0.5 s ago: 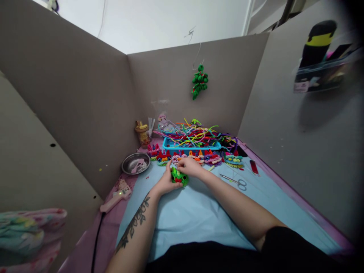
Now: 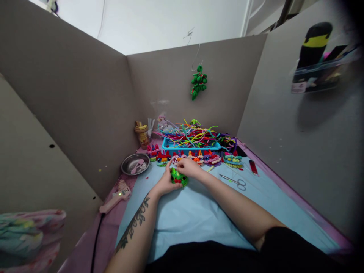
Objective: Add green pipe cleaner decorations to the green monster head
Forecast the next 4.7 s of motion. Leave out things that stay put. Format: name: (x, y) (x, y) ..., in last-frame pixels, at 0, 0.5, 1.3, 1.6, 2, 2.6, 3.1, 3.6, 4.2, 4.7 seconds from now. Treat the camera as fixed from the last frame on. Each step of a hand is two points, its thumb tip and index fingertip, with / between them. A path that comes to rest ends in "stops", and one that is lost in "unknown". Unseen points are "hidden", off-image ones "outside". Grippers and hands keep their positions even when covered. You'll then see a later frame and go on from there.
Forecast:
left hand: (181, 185)/(171, 160) (181, 186)/(170, 160) (168, 168)/(162, 159) (169, 174)/(168, 168) (173, 171)/(175, 169) (176, 184)/(176, 164) (178, 189)/(179, 171) (177, 189)/(178, 169) (178, 191)/(176, 165) (173, 186)/(168, 162)
right hand: (179, 169)/(179, 171) (179, 169)/(179, 172) (187, 162)/(183, 161) (191, 180)/(188, 171) (194, 181)/(185, 172) (190, 184)/(185, 174) (187, 187)/(184, 174) (187, 187)/(183, 174) (187, 187)/(183, 172) (189, 181)/(183, 169)

